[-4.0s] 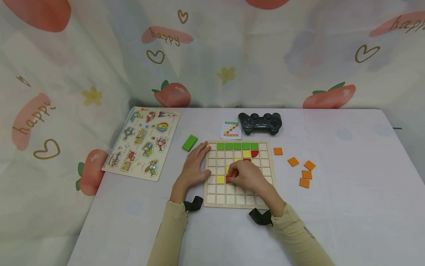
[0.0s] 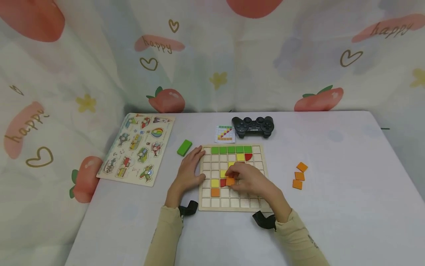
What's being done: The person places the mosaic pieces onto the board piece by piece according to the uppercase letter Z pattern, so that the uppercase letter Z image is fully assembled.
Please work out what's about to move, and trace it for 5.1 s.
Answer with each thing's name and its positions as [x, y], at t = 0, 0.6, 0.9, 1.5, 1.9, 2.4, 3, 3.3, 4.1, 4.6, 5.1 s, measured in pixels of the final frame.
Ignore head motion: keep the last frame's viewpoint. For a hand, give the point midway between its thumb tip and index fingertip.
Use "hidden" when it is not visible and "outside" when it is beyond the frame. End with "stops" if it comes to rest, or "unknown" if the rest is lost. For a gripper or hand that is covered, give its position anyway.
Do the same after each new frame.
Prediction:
orange square mosaic tile: [230, 181] [224, 191] stops
orange square mosaic tile: [301, 167] [301, 167] [301, 167] [302, 167] [297, 164] [276, 162] [257, 165] [238, 185] [234, 192] stops
right hand: [237, 181] [230, 192] [245, 175] [305, 163] [300, 163] [283, 161] [264, 167] [246, 185] [240, 192] [276, 174] [304, 174]

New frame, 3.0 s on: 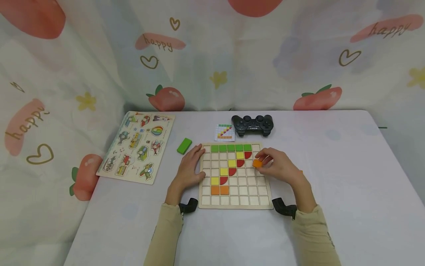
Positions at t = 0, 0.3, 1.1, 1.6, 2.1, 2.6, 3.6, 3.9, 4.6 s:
orange square mosaic tile: [257, 163] [238, 183] [234, 190] stops
orange square mosaic tile: [298, 174] [298, 174] [298, 174] [297, 172] [295, 171] [279, 169] [244, 190] stops
orange square mosaic tile: [296, 182] [296, 182] [296, 182] [296, 182] [296, 182] [296, 182] [296, 182] [294, 179] [290, 171]
right hand: [264, 165] [246, 182] [240, 189] [275, 172] [303, 172] [288, 169] [252, 187] [262, 180] [299, 170]

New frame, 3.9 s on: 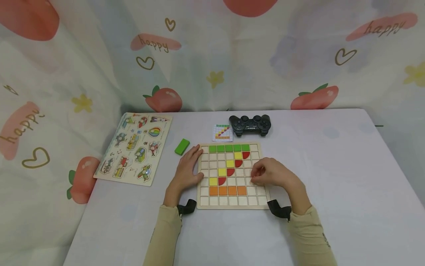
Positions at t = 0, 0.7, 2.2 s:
orange square mosaic tile: [292, 178] [287, 171] [251, 190]
right hand: [260, 179] [297, 169] [259, 185]

